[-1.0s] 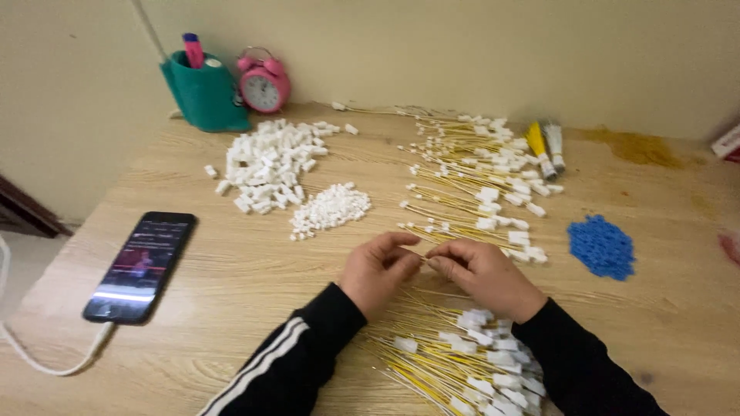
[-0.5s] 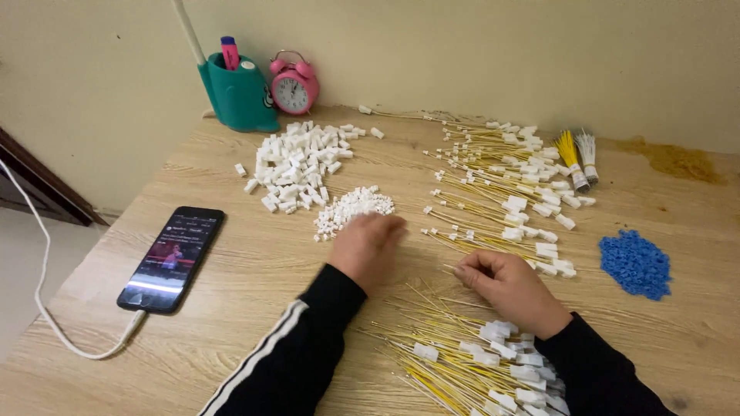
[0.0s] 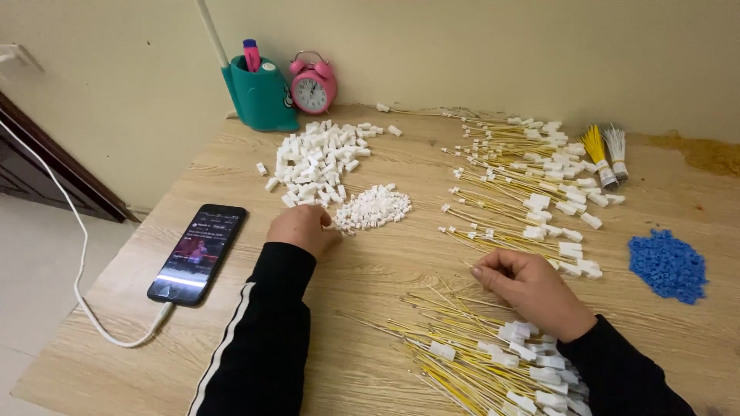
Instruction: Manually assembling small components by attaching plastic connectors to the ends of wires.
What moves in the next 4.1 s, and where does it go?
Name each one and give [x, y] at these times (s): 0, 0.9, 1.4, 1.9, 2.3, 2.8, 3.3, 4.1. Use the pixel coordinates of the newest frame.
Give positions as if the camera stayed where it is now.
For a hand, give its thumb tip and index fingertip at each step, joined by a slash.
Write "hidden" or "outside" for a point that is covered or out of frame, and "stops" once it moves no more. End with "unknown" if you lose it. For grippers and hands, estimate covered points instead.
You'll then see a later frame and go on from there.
left hand: [335, 237]/[326, 225] [459, 275]/[456, 254] [462, 281]/[458, 263] [464, 281]/[463, 264] [462, 280]/[463, 266] [460, 265]/[463, 255] stops
right hand: [480, 278]/[477, 283] [483, 270]/[481, 270] [481, 273]/[479, 271] [482, 272]/[481, 271] [480, 275]/[481, 276] [480, 265]/[475, 264] [478, 269]/[476, 270] [480, 271]/[482, 274]

